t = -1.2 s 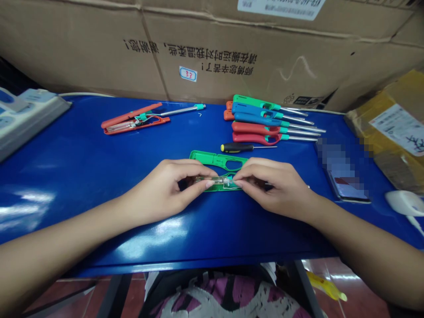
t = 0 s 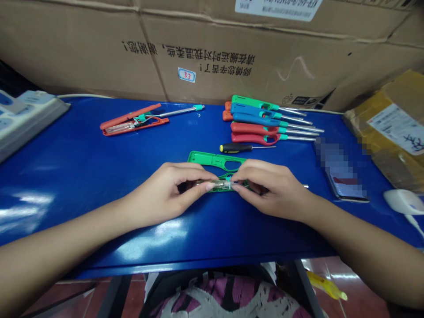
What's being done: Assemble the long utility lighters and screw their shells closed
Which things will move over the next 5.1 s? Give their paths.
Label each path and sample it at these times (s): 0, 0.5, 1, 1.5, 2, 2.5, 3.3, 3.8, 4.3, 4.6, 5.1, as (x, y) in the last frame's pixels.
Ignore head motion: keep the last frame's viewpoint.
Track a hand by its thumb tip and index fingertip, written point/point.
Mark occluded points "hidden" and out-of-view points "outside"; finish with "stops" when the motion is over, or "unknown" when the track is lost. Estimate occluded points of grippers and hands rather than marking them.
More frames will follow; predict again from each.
left hand: (215, 187)/(223, 184) (214, 186)/(221, 181) (216, 187)/(221, 189) (208, 188)/(217, 183) (206, 191)/(211, 187) (206, 188)/(210, 188) (206, 185)/(217, 173) (208, 185)/(218, 176) (207, 185)/(218, 179) (207, 185)/(217, 180) (212, 188)/(217, 176)
right hand: (237, 187)/(231, 187) (241, 184)/(231, 185) (241, 184)/(232, 187) (238, 192)/(232, 172) (237, 191)/(231, 175) (252, 176)/(246, 173) (261, 178)/(255, 186) (262, 180)/(253, 183) (256, 181)/(251, 184) (257, 180)/(254, 188) (252, 165)/(242, 166)

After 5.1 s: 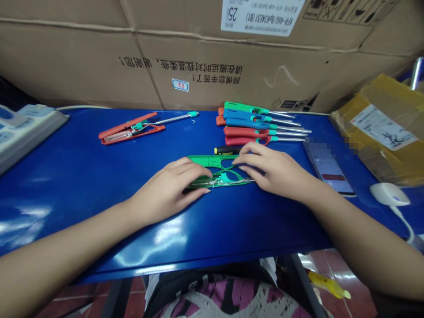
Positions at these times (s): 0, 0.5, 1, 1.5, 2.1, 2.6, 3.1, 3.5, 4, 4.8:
green lighter shell cover: (215, 162) (219, 160) (215, 172) (213, 179) (212, 182) (212, 182) (212, 181) (214, 174) (217, 172) (210, 172)
left hand: (207, 189)/(212, 178) (202, 176)/(209, 164) (196, 178)/(205, 161) (200, 192)/(205, 176) (199, 192)/(200, 182) (198, 195)/(200, 182) (197, 193)/(197, 183) (202, 186)/(199, 179) (198, 182)/(198, 176) (198, 162)/(206, 168)
right hand: (244, 167)/(235, 168) (240, 166)/(239, 167) (237, 168)/(242, 172) (231, 187)/(226, 172) (229, 190)/(224, 175) (227, 191)/(222, 176) (226, 190)/(219, 175) (228, 184)/(222, 176) (233, 179)/(229, 173) (231, 187)/(220, 165)

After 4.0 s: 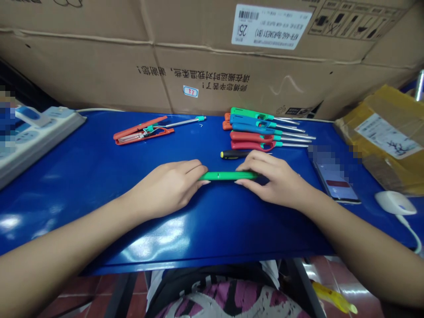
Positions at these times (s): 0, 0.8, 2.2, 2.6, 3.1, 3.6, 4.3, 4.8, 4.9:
green lighter body with fuel tank and metal nozzle: (225, 178) (219, 177) (218, 176) (216, 180) stops
green lighter shell cover: (225, 174) (218, 174) (217, 173) (215, 178) stops
left hand: (206, 182)/(206, 177) (207, 163)/(213, 170) (214, 182)/(217, 171) (218, 186)/(219, 174) (217, 182)/(219, 176) (218, 188)/(221, 177) (218, 188)/(223, 181) (217, 188)/(222, 179) (217, 189)/(223, 176)
right hand: (239, 181)/(236, 176) (237, 189)/(227, 167) (245, 180)/(239, 175) (242, 184)/(235, 179) (242, 187)/(239, 184) (245, 185)/(238, 183) (241, 187)/(238, 183) (241, 187)/(230, 180) (241, 187)/(230, 178)

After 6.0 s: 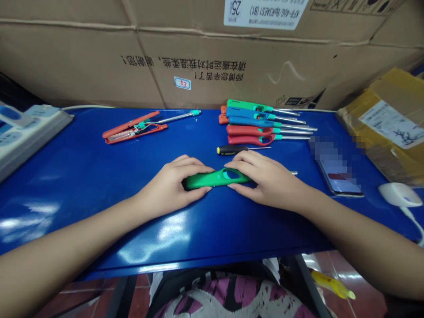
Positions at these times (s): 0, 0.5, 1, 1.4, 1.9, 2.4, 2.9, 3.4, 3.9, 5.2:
green lighter body with fuel tank and metal nozzle: (217, 179) (213, 180) (221, 177) (219, 178) (217, 179) (218, 180) (219, 180) (235, 152) (241, 139) (236, 162)
green lighter shell cover: (216, 178) (211, 179) (220, 182) (216, 183) (213, 185) (215, 185) (216, 186) (216, 181) (221, 181) (211, 188)
left hand: (210, 187)/(215, 173) (210, 182)/(216, 174) (211, 184)/(213, 172) (211, 186)/(213, 174) (211, 187)/(213, 178) (209, 187)/(211, 178) (210, 188)/(211, 181) (209, 189)/(212, 168) (209, 189)/(215, 173) (213, 184)/(217, 179)
right hand: (232, 185)/(225, 170) (225, 184)/(220, 183) (226, 187)/(229, 173) (222, 186)/(224, 174) (222, 189)/(225, 178) (223, 186)/(221, 178) (221, 186)/(219, 180) (236, 161)/(224, 152) (239, 144)/(232, 144) (230, 157)/(231, 168)

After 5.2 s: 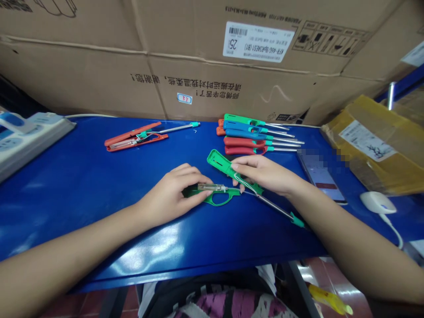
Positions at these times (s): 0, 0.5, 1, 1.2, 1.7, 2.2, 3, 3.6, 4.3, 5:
green lighter body with fuel tank and metal nozzle: (233, 171) (236, 169) (234, 203) (235, 204) (221, 205) (228, 190) (222, 193) (216, 189) stops
green lighter shell cover: (211, 194) (200, 182) (207, 173) (203, 170) stops
left hand: (212, 192)/(216, 187) (204, 188)/(211, 176) (198, 196)/(215, 179) (206, 207)/(223, 189) (218, 235)/(240, 225) (214, 212)/(232, 203) (213, 213)/(210, 205) (206, 192)/(209, 187) (207, 196)/(209, 194) (207, 192)/(210, 192)
right hand: (227, 167)/(228, 176) (234, 164)/(226, 163) (234, 200)/(219, 200) (240, 203)/(219, 198) (228, 205)/(216, 196) (224, 190)/(226, 188) (262, 204)/(273, 206) (254, 197)/(259, 199) (251, 193)/(254, 193) (251, 189)/(251, 196)

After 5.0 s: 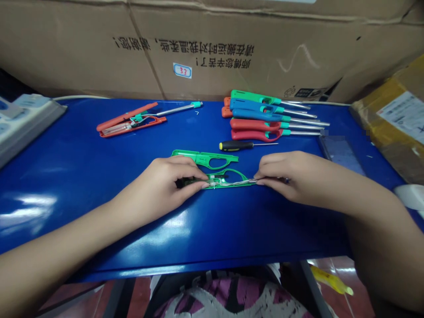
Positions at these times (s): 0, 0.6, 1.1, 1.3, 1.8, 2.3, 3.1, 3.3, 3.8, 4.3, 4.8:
small teal lighter trigger: hidden hidden hidden hidden hidden hidden (258, 155) (251, 154) (238, 166) (229, 176) (222, 179)
left hand: (210, 184)/(213, 183) (209, 185)/(210, 183) (209, 185)/(211, 182) (209, 185)/(211, 183) (208, 185)/(212, 178) (210, 192)/(224, 184) (213, 183)/(215, 183) (207, 171)/(203, 181) (211, 190)/(216, 174) (205, 187)/(210, 182) (210, 186)/(215, 184)
right hand: (262, 180)/(261, 189) (260, 179)/(263, 186) (254, 184)/(255, 184) (245, 183)/(245, 187) (240, 181)/(240, 185) (241, 180)/(234, 181) (261, 161)/(255, 157) (249, 163)/(243, 154) (236, 169)/(234, 166) (232, 179)/(226, 175) (225, 185)/(222, 185)

